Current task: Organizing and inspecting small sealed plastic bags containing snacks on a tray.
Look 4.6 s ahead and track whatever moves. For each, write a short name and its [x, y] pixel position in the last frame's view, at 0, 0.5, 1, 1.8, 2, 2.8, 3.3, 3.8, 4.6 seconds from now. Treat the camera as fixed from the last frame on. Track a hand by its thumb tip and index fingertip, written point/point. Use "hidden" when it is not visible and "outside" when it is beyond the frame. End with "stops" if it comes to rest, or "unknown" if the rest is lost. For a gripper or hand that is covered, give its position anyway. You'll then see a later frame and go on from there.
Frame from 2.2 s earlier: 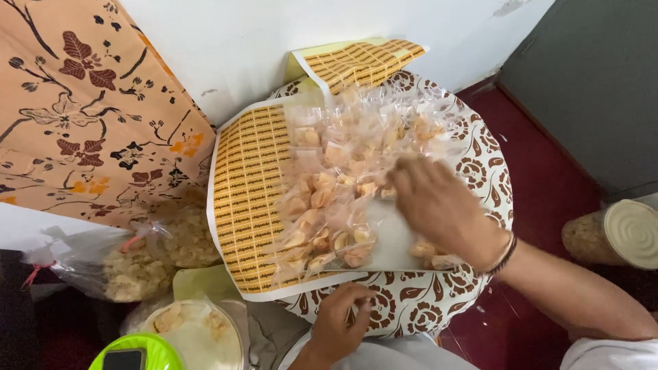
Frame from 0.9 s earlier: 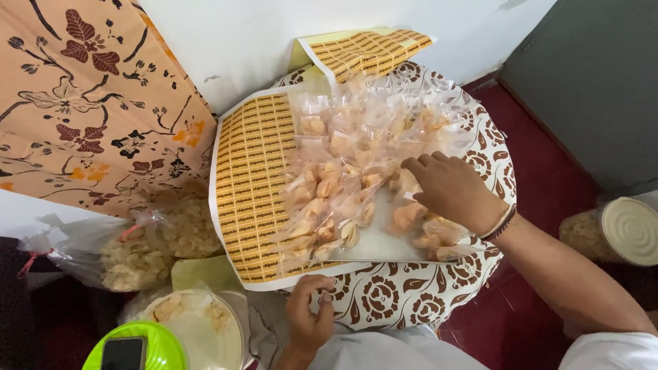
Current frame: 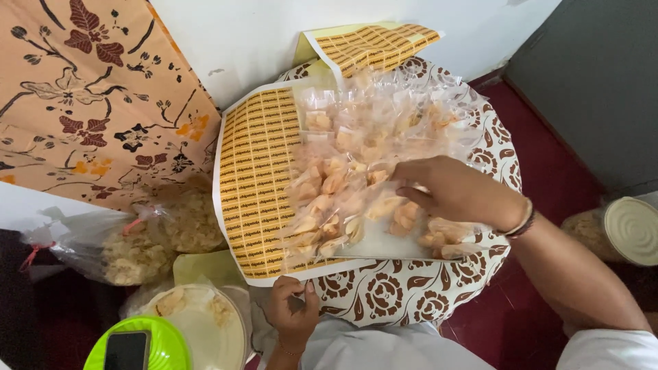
clear bag of pinkish-orange snacks: [405, 217] [404, 227] [408, 221] [409, 206] [409, 206] [409, 199] stops
left hand: [309, 286]/[303, 289] [414, 281]/[407, 261] [429, 267]/[408, 244] [424, 246]/[411, 228] [422, 247]/[412, 228] [422, 242]/[411, 210] [420, 244]/[410, 210] [422, 244]/[409, 207] [419, 282]/[419, 272]
right hand: [400, 195]/[396, 194] [411, 212]/[420, 215] [419, 211]/[419, 194] [422, 197]/[421, 171] [426, 191]/[429, 153] [428, 184]/[428, 157] [408, 180]/[405, 139] [401, 168]/[399, 135] [407, 206]/[394, 140]

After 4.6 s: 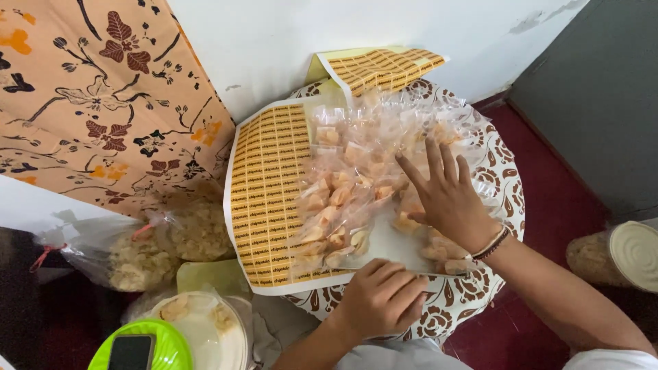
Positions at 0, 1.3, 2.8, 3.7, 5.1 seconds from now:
labelled clear bag of cream chips: hidden [402, 245] [418, 227] [422, 235] [420, 234]
left hand: [422, 294]/[422, 284] [389, 323]/[388, 299] [426, 281]/[415, 251] [432, 264]/[418, 226] [409, 265]/[383, 249]
right hand: [411, 221]/[400, 157] [416, 224]/[405, 230] [440, 216]/[443, 196] [440, 209]/[453, 212] [449, 206]/[463, 210]

